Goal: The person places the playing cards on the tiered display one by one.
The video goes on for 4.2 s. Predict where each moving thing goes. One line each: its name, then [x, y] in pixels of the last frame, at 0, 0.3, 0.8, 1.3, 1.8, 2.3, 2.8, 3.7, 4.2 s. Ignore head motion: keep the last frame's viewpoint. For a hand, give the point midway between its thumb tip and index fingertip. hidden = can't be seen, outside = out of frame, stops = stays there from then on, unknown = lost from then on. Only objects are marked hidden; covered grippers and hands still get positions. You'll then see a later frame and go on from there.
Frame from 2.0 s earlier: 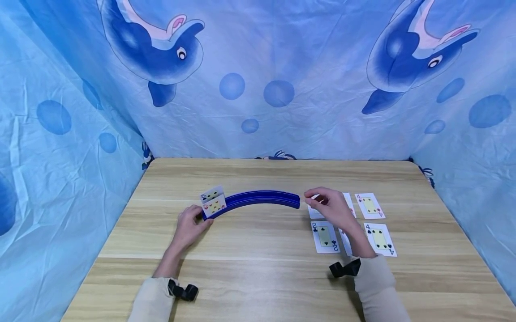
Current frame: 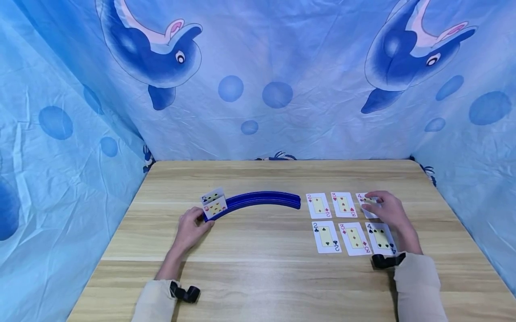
right hand: [362, 202] [360, 206] [361, 206] [361, 209] stops

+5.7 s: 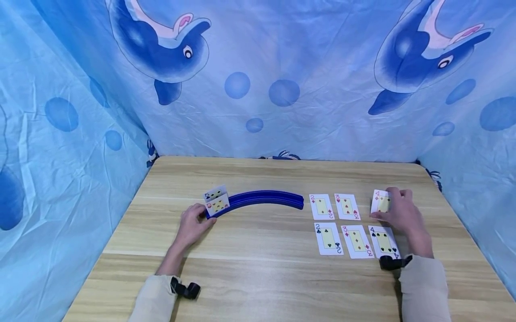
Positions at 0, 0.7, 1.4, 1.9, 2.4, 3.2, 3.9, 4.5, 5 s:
four of hearts playing card: [382, 202] [391, 205] [390, 199] [367, 195] [337, 187] [291, 180] [259, 181] [244, 183] [242, 185]
right hand: [379, 204] [395, 202] [396, 196] [373, 192] [341, 185] [292, 178] [260, 179] [244, 181] [239, 182]

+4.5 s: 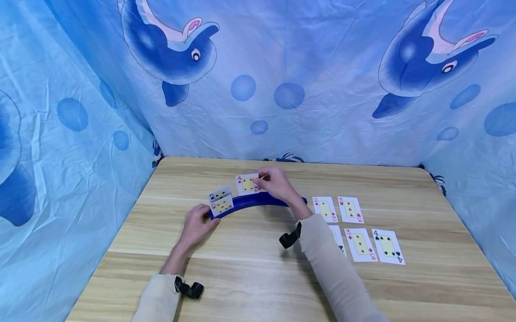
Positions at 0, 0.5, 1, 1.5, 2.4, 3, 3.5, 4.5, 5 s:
right hand: [248, 182] [244, 183] [244, 184] [252, 181] [289, 193] [316, 200] [341, 208] [374, 233] [382, 246]

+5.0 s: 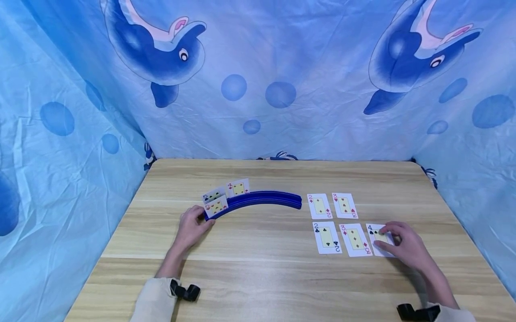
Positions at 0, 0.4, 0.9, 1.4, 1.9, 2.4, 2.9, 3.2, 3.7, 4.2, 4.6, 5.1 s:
four of spades playing card: [381, 240] [381, 240] [381, 240] [382, 239] [382, 239] [384, 237] [387, 235] [388, 237] [391, 238] [384, 225] [367, 215] [345, 206]
right hand: [376, 241] [374, 245] [375, 247] [375, 247] [375, 246] [378, 237] [380, 236] [387, 230] [395, 233] [389, 222] [374, 211] [346, 203]

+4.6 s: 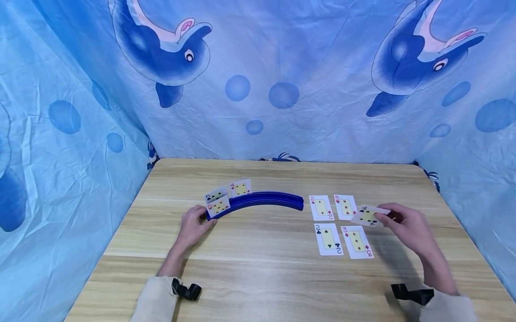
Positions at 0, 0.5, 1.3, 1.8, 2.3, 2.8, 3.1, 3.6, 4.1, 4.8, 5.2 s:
four of spades playing card: [369, 216] [347, 206] [311, 197] [291, 195] [272, 192] [254, 192] [249, 194] [244, 197] stops
right hand: [376, 213] [348, 204] [314, 193] [292, 190] [272, 188] [254, 188] [249, 189] [243, 193] [242, 196] [253, 186] [259, 183]

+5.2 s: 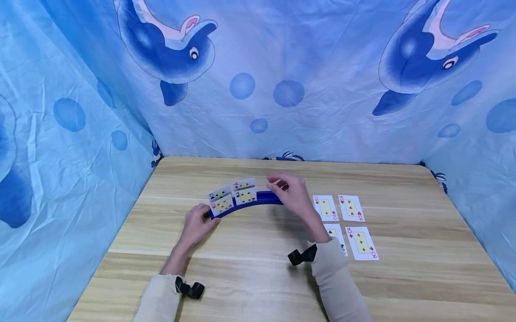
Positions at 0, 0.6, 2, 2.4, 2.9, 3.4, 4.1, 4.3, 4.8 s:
right hand: [263, 182] [280, 187] [348, 197] [345, 205] [342, 212] [343, 212] [344, 207] [346, 203] [352, 204]

